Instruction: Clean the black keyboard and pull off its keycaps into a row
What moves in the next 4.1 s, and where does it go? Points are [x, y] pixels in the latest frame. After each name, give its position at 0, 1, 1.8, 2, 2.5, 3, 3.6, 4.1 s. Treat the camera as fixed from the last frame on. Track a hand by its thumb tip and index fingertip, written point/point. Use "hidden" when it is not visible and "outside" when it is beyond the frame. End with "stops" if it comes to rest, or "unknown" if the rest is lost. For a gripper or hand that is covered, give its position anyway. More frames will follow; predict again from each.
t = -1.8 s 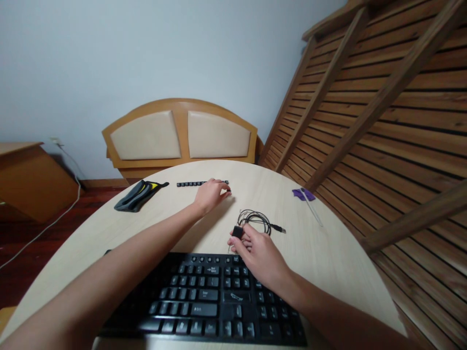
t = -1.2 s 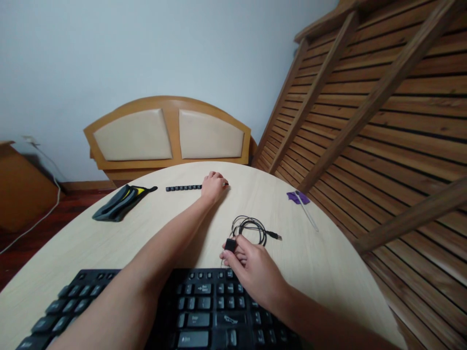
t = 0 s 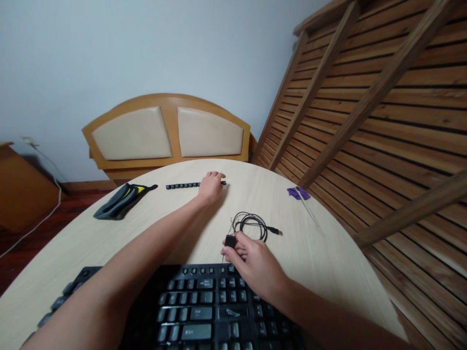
black wire keycap puller: [231, 241] [210, 258] [200, 246] [197, 248] [193, 252] [196, 253] [194, 253] [186, 244]
left hand: [220, 185]/[225, 179] [214, 255]/[214, 260] [204, 242]/[200, 246] [201, 246]/[197, 251] [198, 249]/[199, 243] [203, 253]/[201, 249] [201, 250]/[207, 259] [193, 239]/[199, 244]
right hand: [225, 249]/[228, 253] [228, 289]/[223, 271] [220, 272]/[217, 264] [220, 270]/[216, 264] [221, 270]/[216, 264] [220, 269]/[213, 264] [219, 268]/[215, 264] [223, 256]/[218, 253]

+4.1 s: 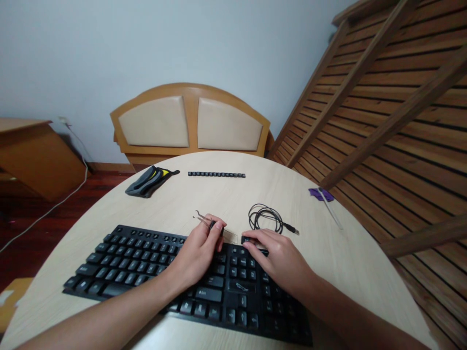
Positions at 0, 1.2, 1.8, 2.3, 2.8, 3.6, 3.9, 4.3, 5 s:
black wire keycap puller: [215, 227] [219, 229] [220, 229] [221, 229] [226, 236] [230, 240] [231, 243] stops
black keycap: [244, 239] [250, 175] stops
left hand: [222, 222]/[225, 229] [225, 227]/[230, 232] [226, 228]/[230, 234] [226, 227]/[231, 233] [233, 237]/[232, 255] [237, 245]/[234, 263] [240, 249]/[236, 265] [238, 249]/[238, 261] [237, 249]/[242, 251]
right hand: [248, 242]/[242, 239] [251, 178]/[250, 176] [249, 177]/[247, 175] [249, 179]/[248, 171] [257, 201]/[253, 199] [254, 256]/[249, 251] [253, 256]/[248, 251] [252, 255]/[248, 251] [253, 257]/[251, 255]

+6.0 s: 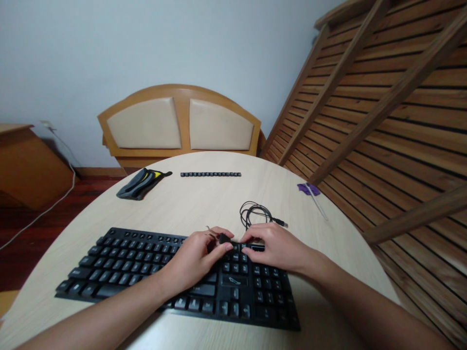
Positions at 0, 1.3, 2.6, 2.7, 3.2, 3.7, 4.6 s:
black wire keycap puller: [223, 238] [222, 236] [219, 234] [217, 230] [219, 231] stops
black keycap: [242, 246] [243, 246] [243, 245] [243, 242] [251, 192] [250, 175] [244, 173]
left hand: [232, 244]/[224, 259] [229, 241]/[225, 256] [225, 235]/[226, 252] [224, 232]/[224, 248] [226, 233]/[222, 252] [227, 235]/[229, 242] [228, 236]/[232, 236]
right hand: [245, 249]/[241, 246] [244, 250]/[242, 249] [245, 250]/[245, 247] [245, 247]/[245, 244] [253, 196]/[250, 193] [250, 177]/[249, 175] [244, 175]/[243, 173]

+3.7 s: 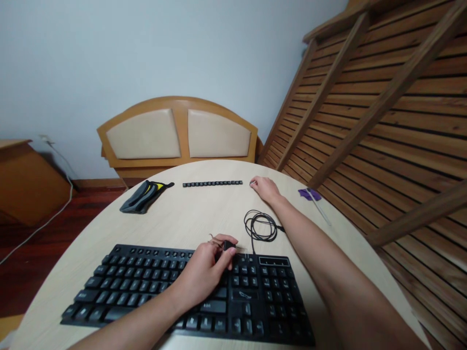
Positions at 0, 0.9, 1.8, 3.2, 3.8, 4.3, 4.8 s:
black keyboard: [190, 293] [190, 293] [190, 293] [251, 250] [252, 251] [261, 263] [267, 259]
black wire keycap puller: [228, 246] [228, 246] [216, 236] [176, 210] [173, 208] [181, 221] [181, 218]
coiled black USB cable: [260, 226] [260, 226] [256, 216] [284, 205] stops
left hand: [234, 247]/[237, 254] [235, 248]/[239, 248] [220, 237]/[225, 232] [184, 212]/[188, 218] [178, 211]/[181, 210] [184, 219]/[185, 224] [178, 211]/[173, 216]
right hand: [251, 184]/[251, 183] [246, 183]/[244, 181] [239, 235]/[237, 225] [291, 218]/[278, 215] [200, 269]/[193, 236] [195, 253]/[196, 237] [180, 230]/[179, 225]

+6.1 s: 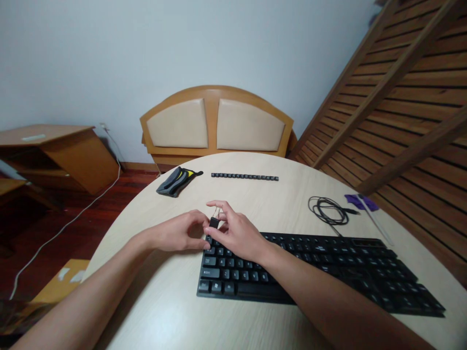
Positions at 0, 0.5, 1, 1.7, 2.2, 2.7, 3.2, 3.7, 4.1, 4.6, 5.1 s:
black wire keycap puller: [214, 224] [217, 222] [219, 219] [223, 213] [234, 202] [232, 204] [230, 205] [230, 206] [228, 205] [227, 208] [223, 213]
black keycap: hidden hidden hidden [210, 241] [207, 214] [215, 191] [214, 179] stops
left hand: [211, 246]/[209, 236] [211, 245]/[209, 240] [214, 246]/[211, 244] [212, 243]/[204, 246] [209, 217]/[201, 218] [213, 192]/[211, 191] [212, 181]/[211, 179] [211, 180]/[211, 177] [209, 183]/[209, 175] [207, 205]/[210, 204] [210, 246]/[215, 237]
right hand: [208, 230]/[206, 206] [206, 229]/[203, 234] [204, 225]/[203, 231] [207, 218]/[212, 221] [220, 201]/[223, 207] [218, 204]/[221, 208] [216, 206]/[219, 210] [217, 209]/[219, 212] [216, 208]/[218, 212] [214, 211]/[215, 215] [215, 222]/[215, 232]

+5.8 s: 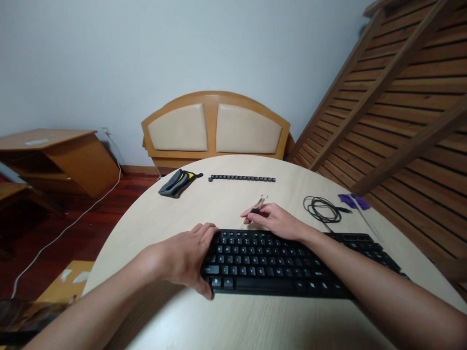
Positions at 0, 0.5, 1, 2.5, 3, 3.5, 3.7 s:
black keyboard: [299, 263] [304, 275] stops
black wire keycap puller: [255, 211] [258, 212] [229, 210] [226, 217] stops
left hand: [212, 296]/[226, 237] [207, 282]/[229, 227] [217, 239]/[218, 225] [223, 234]/[220, 232] [224, 234]/[221, 235] stops
right hand: [246, 217]/[243, 225] [248, 214]/[245, 223] [221, 213]/[221, 225] [220, 224]/[215, 228] [221, 221]/[218, 223] stops

